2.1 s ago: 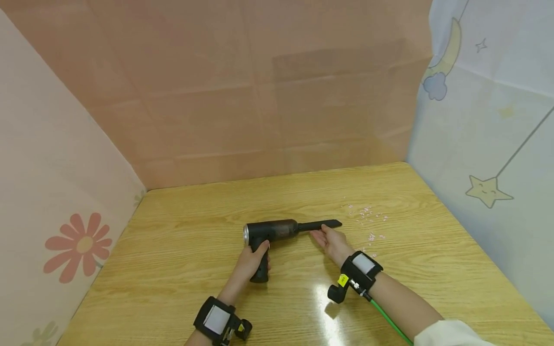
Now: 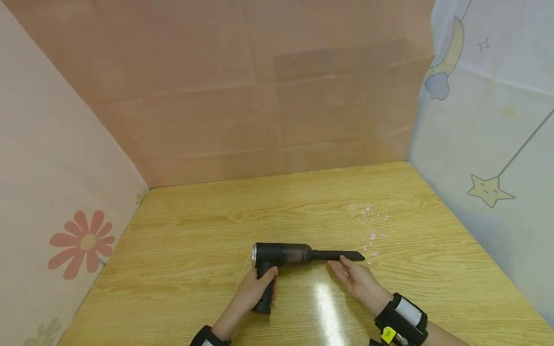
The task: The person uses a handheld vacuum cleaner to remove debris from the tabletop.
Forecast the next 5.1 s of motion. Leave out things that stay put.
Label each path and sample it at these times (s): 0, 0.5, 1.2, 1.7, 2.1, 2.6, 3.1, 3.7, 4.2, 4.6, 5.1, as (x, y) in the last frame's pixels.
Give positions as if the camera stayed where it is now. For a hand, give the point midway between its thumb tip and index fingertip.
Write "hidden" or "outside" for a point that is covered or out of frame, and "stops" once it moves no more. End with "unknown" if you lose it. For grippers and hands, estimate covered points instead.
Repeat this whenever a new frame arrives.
black handheld vacuum cleaner: (286, 254) (286, 260) (291, 258) (288, 255) (289, 251) (294, 248) (294, 248) (296, 251) (300, 251) (296, 250) (293, 250)
left hand: (281, 277) (280, 282) (286, 280) (283, 277) (287, 274) (290, 269) (290, 268) (291, 274) (295, 274) (292, 271) (289, 271)
right hand: (343, 259) (348, 268) (351, 265) (348, 260) (348, 255) (352, 252) (352, 253) (357, 261) (358, 258) (357, 255) (351, 252)

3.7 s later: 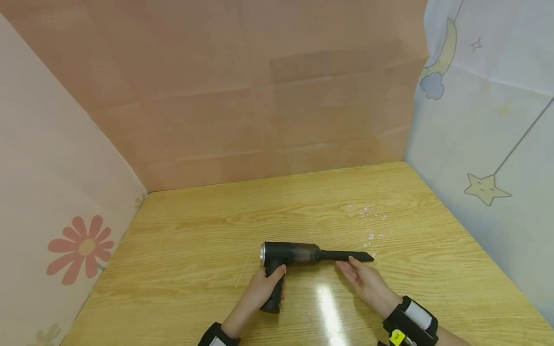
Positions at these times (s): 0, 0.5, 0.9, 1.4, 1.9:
right hand: (356, 261) (357, 258) (355, 256) (349, 253) (348, 252)

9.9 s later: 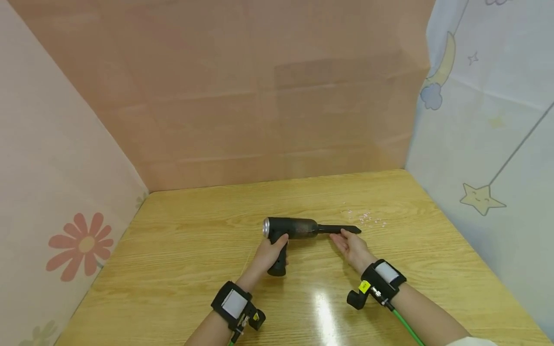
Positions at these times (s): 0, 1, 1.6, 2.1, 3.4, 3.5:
black handheld vacuum cleaner: (293, 228) (294, 227) (297, 226) (301, 226) (314, 227) (314, 227)
left hand: (290, 243) (292, 242) (295, 241) (299, 242) (314, 244) (314, 244)
right hand: (345, 233) (344, 228) (349, 228) (353, 229) (367, 229) (367, 229)

